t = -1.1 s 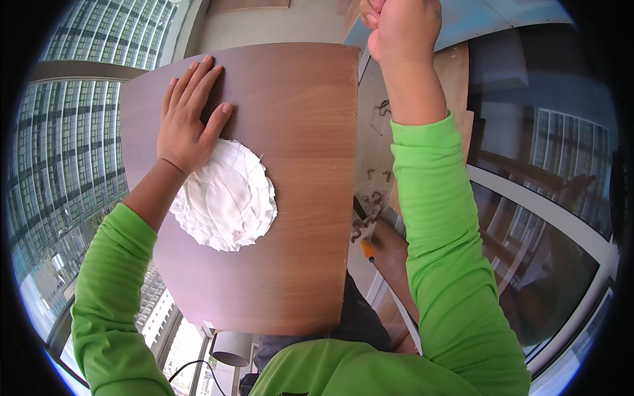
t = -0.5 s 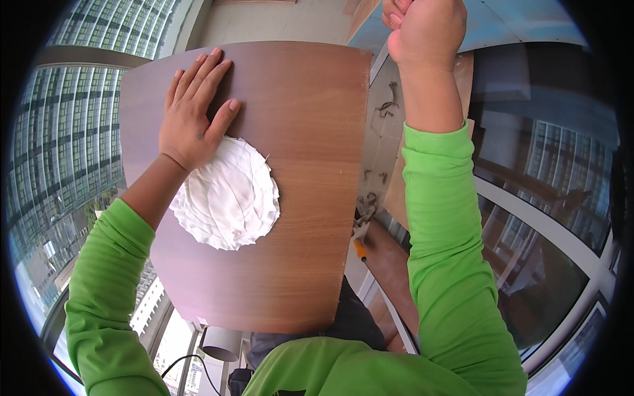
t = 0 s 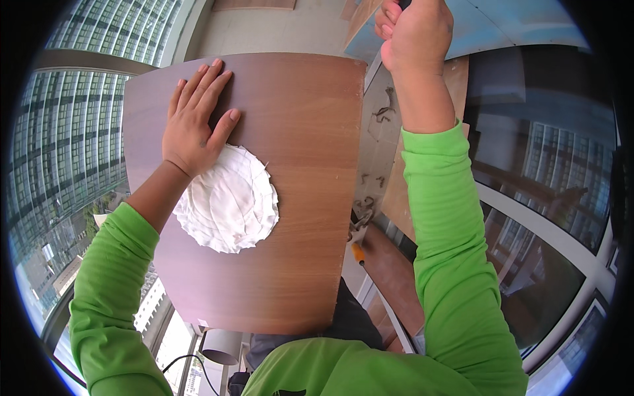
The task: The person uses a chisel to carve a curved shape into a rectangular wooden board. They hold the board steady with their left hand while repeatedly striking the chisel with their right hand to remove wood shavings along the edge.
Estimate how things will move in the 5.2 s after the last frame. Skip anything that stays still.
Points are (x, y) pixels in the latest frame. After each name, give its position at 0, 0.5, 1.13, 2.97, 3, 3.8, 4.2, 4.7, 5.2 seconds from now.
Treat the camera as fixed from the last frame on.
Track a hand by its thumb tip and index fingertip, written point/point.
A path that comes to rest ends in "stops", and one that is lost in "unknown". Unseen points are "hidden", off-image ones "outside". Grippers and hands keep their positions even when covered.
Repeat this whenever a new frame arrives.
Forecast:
metal file with black handle: (404, 4) (389, 1) (390, 0) (404, 162) (401, 158) (389, 167) (390, 149) (379, 125) (371, 119)
right hand: outside outside/(390, 6) outside/(392, 5) (384, 154)/(386, 158) (383, 155)/(384, 158) (391, 174)/(384, 148) (393, 161)/(388, 131) (377, 132)/(375, 106) (371, 120)/(365, 107)

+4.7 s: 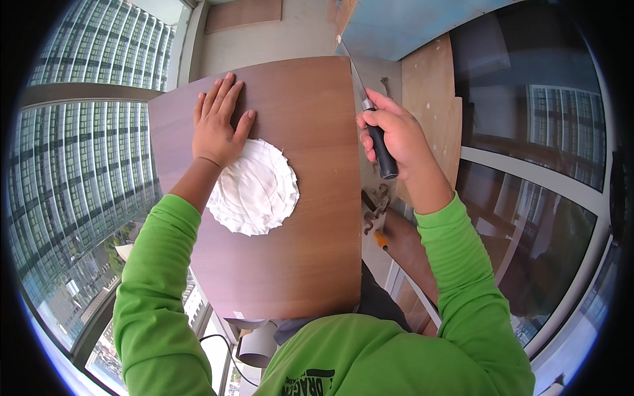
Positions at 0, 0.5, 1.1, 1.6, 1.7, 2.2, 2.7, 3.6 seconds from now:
metal file with black handle: (369, 106) (361, 102) (356, 84) (360, 107) (360, 101) (362, 105) (361, 123) (372, 103)
right hand: (366, 110)/(363, 92) (359, 102)/(355, 95) (354, 79)/(355, 75) (357, 104)/(360, 96) (358, 99)/(360, 89) (363, 105)/(362, 94) (360, 126)/(358, 115) (366, 100)/(366, 92)

